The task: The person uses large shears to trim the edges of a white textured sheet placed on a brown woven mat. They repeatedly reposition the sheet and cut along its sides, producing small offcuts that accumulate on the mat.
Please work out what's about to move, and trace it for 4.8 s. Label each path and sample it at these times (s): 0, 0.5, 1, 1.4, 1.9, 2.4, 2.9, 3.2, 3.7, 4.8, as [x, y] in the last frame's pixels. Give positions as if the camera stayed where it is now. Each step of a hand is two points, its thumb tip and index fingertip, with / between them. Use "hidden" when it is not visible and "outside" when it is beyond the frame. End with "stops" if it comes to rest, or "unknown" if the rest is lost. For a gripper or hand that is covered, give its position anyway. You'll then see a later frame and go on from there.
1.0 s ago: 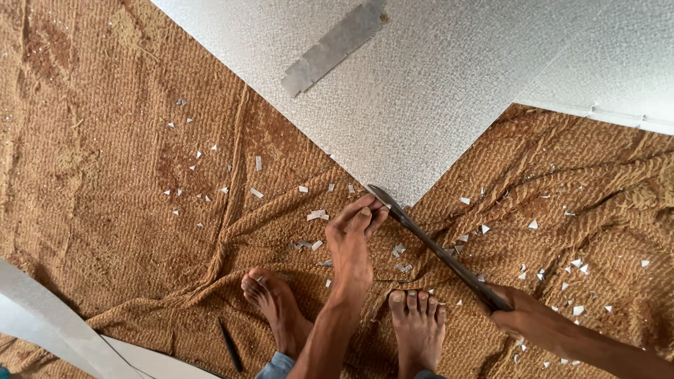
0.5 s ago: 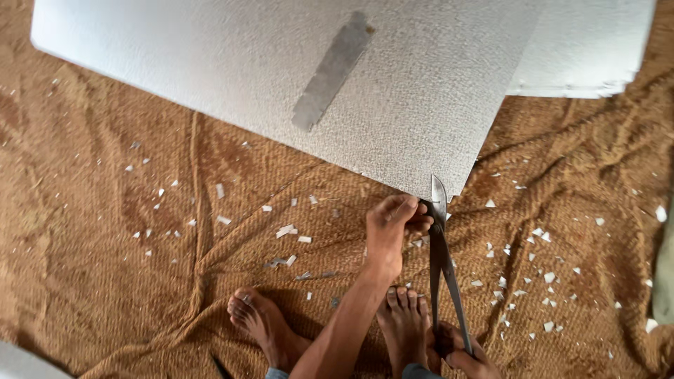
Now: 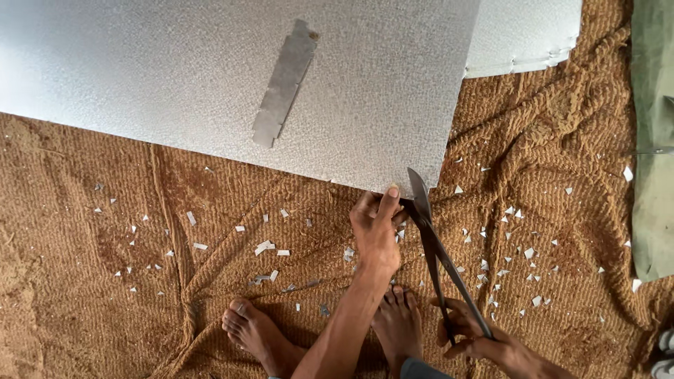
large metal shears: [439, 256] [444, 244] [448, 242] [447, 243] [506, 235] [507, 278] stops
large white textured sheet: [242, 63] [247, 65] [250, 60] [251, 62] [294, 42] [290, 36] [295, 22] [301, 26] [304, 23] [308, 21]
left hand: [396, 191]/[391, 201] [397, 189]/[389, 200] [397, 187]/[389, 200] [403, 188]/[398, 197] [511, 153]/[490, 151] [512, 137]/[483, 148] [484, 165]/[492, 156] [483, 174]/[475, 162] [487, 160]/[480, 160] [462, 146]/[482, 143]
right hand: [470, 337]/[452, 304] [495, 329]/[474, 291] [502, 318]/[484, 317] [489, 326]/[478, 316] [444, 314]/[449, 281] [499, 318]/[528, 306] [506, 164]/[513, 153] [506, 195]/[515, 185] [532, 135]/[538, 143] [515, 143]/[508, 157]

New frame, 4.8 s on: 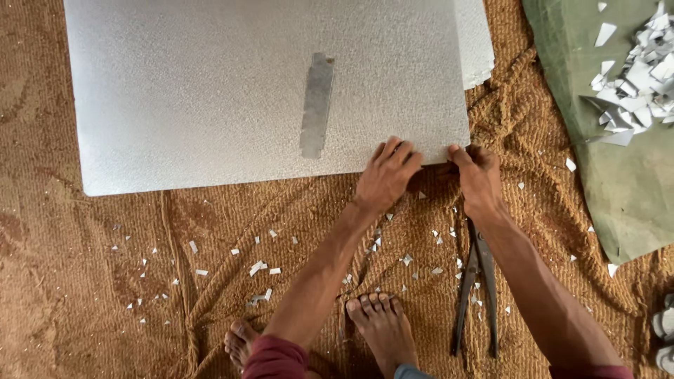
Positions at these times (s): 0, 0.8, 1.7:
left hand: [407, 154]/[422, 150] [336, 117]/[308, 108] [199, 258]/[200, 246]
right hand: [452, 147]/[451, 160] [440, 156]/[440, 155] [438, 150]/[440, 152]

